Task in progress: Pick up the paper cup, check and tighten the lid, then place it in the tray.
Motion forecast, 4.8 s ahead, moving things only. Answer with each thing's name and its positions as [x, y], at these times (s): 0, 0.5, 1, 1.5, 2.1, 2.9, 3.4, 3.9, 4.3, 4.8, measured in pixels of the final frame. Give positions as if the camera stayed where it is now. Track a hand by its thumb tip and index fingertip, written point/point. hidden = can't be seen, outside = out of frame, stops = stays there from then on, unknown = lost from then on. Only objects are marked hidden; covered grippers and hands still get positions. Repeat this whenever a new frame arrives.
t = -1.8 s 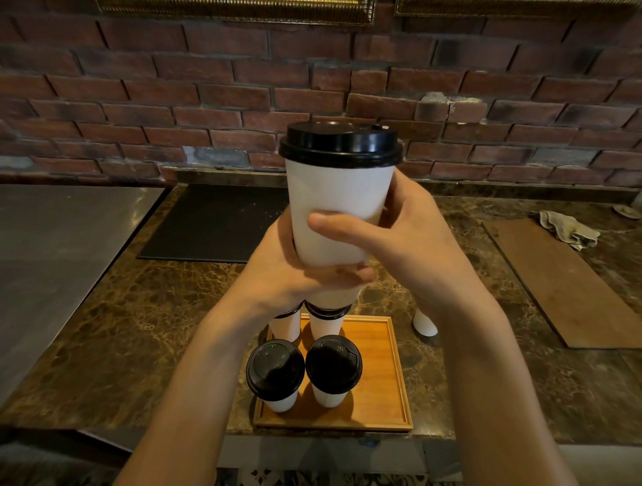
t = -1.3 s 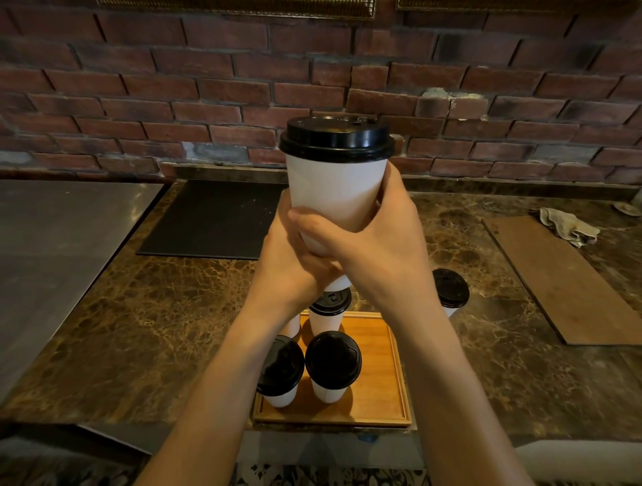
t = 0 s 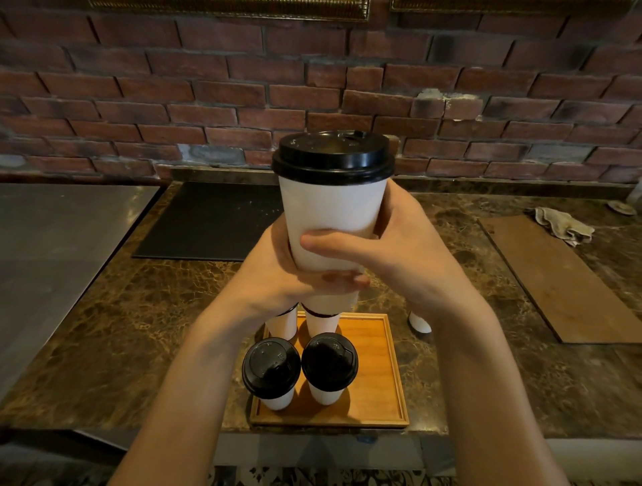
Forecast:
white paper cup with black lid: [332, 217] [329, 203] [334, 199] [340, 210] [332, 200] [338, 201] [336, 210] [334, 200] stops
left hand: [355, 293]/[349, 216] [354, 241]/[332, 199] [359, 257]/[342, 194] [357, 286]/[358, 214] [350, 234]/[333, 200] [357, 273]/[348, 210] [360, 281]/[349, 212] [350, 231]/[328, 194] [365, 252]/[335, 193] [354, 278]/[344, 203]
right hand: [302, 239]/[330, 169] [283, 215]/[353, 153] [295, 209]/[345, 150] [319, 231]/[339, 167] [286, 210]/[355, 151] [310, 213]/[341, 156] [312, 224]/[336, 165] [287, 213]/[354, 153] [294, 209]/[345, 155] [316, 220]/[335, 163]

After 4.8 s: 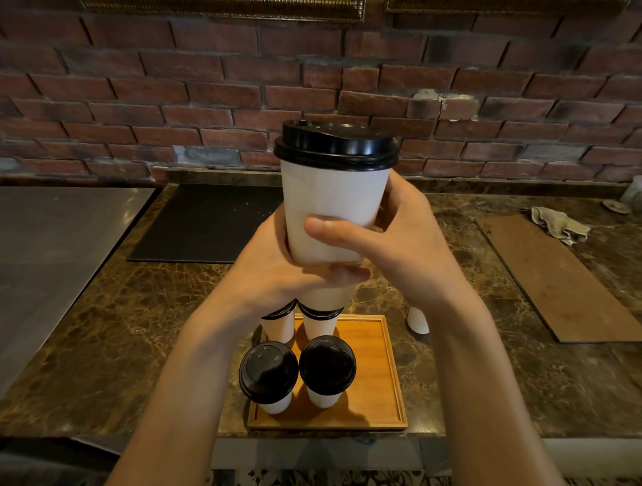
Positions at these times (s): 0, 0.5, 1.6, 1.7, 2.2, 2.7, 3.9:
white paper cup with black lid: [332, 208] [332, 205] [364, 199] [381, 208] [400, 301] [382, 356] [369, 309]
left hand: [351, 282]/[340, 206] [363, 278]/[339, 199] [302, 248]/[269, 189] [271, 251]/[240, 206] [229, 338]/[212, 313] [239, 378]/[226, 348] [248, 379]/[230, 348]
right hand: [311, 225]/[331, 166] [300, 216]/[337, 157] [341, 214]/[384, 153] [355, 224]/[399, 166] [372, 323]/[413, 279] [359, 372]/[396, 334] [350, 326]/[383, 292]

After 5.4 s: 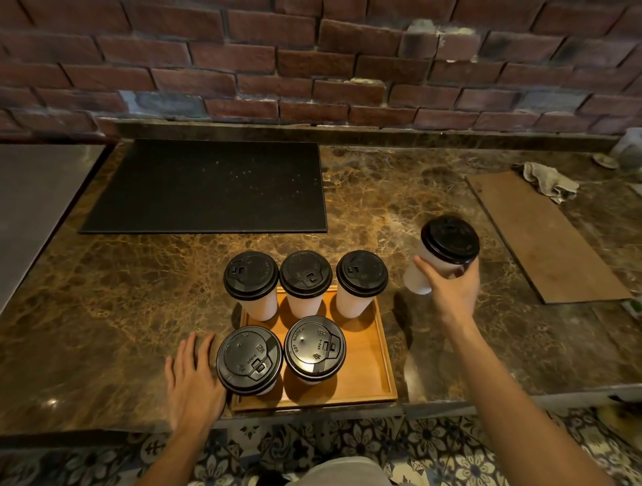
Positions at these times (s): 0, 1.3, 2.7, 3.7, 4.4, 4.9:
white paper cup with black lid: [441, 255] [275, 310] [281, 359] [281, 334] [294, 289] hidden
left hand: [228, 365]/[208, 333] [235, 313]/[222, 228] [373, 330]/[299, 220] [348, 312]/[300, 207] [359, 287]/[280, 171] [342, 343]/[332, 230]
right hand: [415, 258]/[458, 235] [253, 300]/[300, 207] [215, 170]/[226, 171] [200, 158]/[196, 128] [207, 80]/[210, 92] [236, 174]/[177, 120]

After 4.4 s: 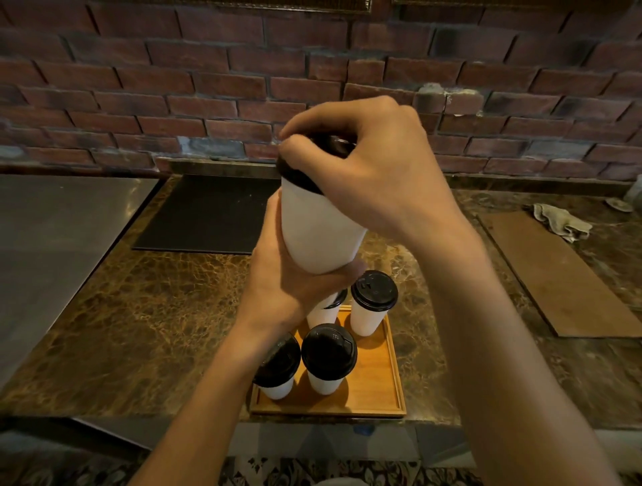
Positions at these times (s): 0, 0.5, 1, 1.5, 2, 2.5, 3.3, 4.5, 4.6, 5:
white paper cup with black lid: [323, 220] [321, 239] [315, 220] [325, 203] [338, 216] [329, 202] [331, 210] [347, 237] stops
left hand: [363, 267]/[312, 186] [350, 304]/[345, 222] [340, 294]/[335, 209] [375, 267]/[331, 190] [358, 288]/[356, 211] [355, 272]/[335, 196] [362, 291]/[351, 210] [368, 308]/[359, 236] [367, 299]/[353, 233] [357, 273]/[341, 239]
right hand: [278, 129]/[276, 136] [290, 178]/[260, 149] [287, 148]/[259, 125] [262, 98]/[274, 100] [306, 140]/[275, 121] [285, 126]/[264, 107] [290, 143]/[265, 116] [318, 268]/[337, 188] [303, 267]/[336, 194] [305, 261]/[346, 199]

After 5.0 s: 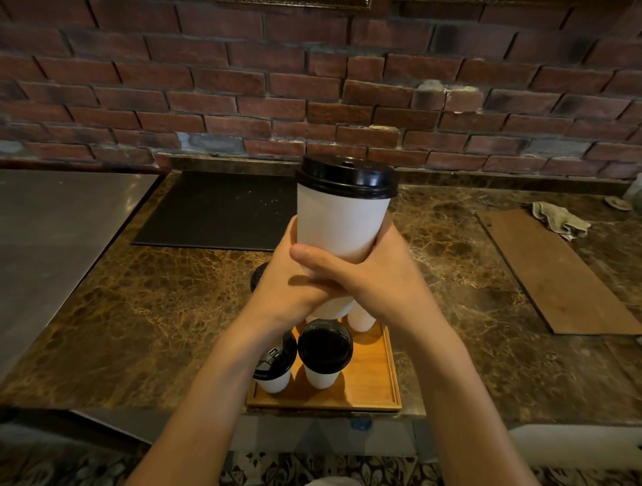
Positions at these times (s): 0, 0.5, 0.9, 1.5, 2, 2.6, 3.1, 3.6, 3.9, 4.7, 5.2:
white paper cup with black lid: [339, 233] [340, 231] [340, 225] [340, 225] [336, 207] [339, 210] [340, 221] [337, 207] [338, 210] [346, 216] [344, 228]
left hand: [351, 267]/[336, 233] [362, 273]/[339, 228] [356, 290]/[341, 224] [356, 278]/[351, 211] [358, 239]/[330, 194] [351, 272]/[340, 197] [353, 280]/[343, 202] [366, 261]/[331, 187] [358, 255]/[332, 193] [360, 283]/[348, 193] [355, 296]/[354, 208]
right hand: [298, 253]/[341, 194] [299, 242]/[340, 192] [311, 237]/[336, 188] [318, 245]/[329, 192] [301, 218]/[351, 169] [318, 227]/[340, 174] [321, 243]/[336, 183] [302, 223]/[346, 168] [300, 222]/[361, 163] [327, 236]/[349, 171] [334, 256]/[338, 189]

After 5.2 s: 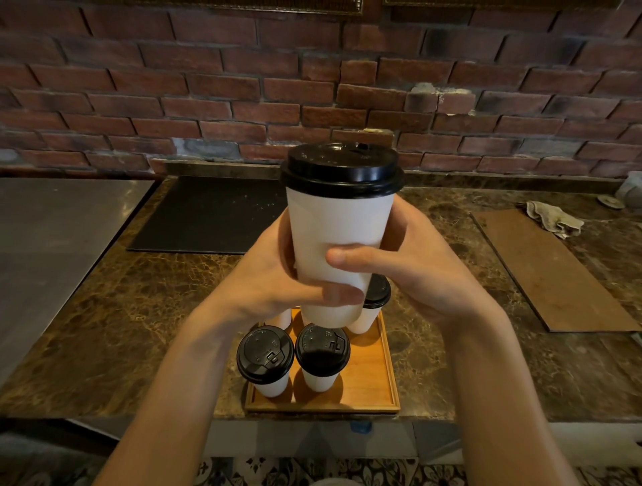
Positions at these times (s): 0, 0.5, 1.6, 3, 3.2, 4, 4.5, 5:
white paper cup with black lid: [337, 230] [337, 212] [338, 221] [342, 200] [341, 207] stops
left hand: [348, 298]/[346, 211] [353, 272]/[331, 187] [350, 289]/[345, 201] [359, 277]/[338, 179] [352, 277]/[342, 186] [352, 276]/[338, 189] [364, 261]/[337, 176] [355, 279]/[341, 185]
right hand: [326, 259]/[331, 192] [304, 234]/[352, 165] [329, 252]/[334, 180] [313, 226]/[349, 157] [323, 233]/[341, 168] [312, 240]/[338, 169] [300, 224]/[355, 161] [310, 230]/[346, 164]

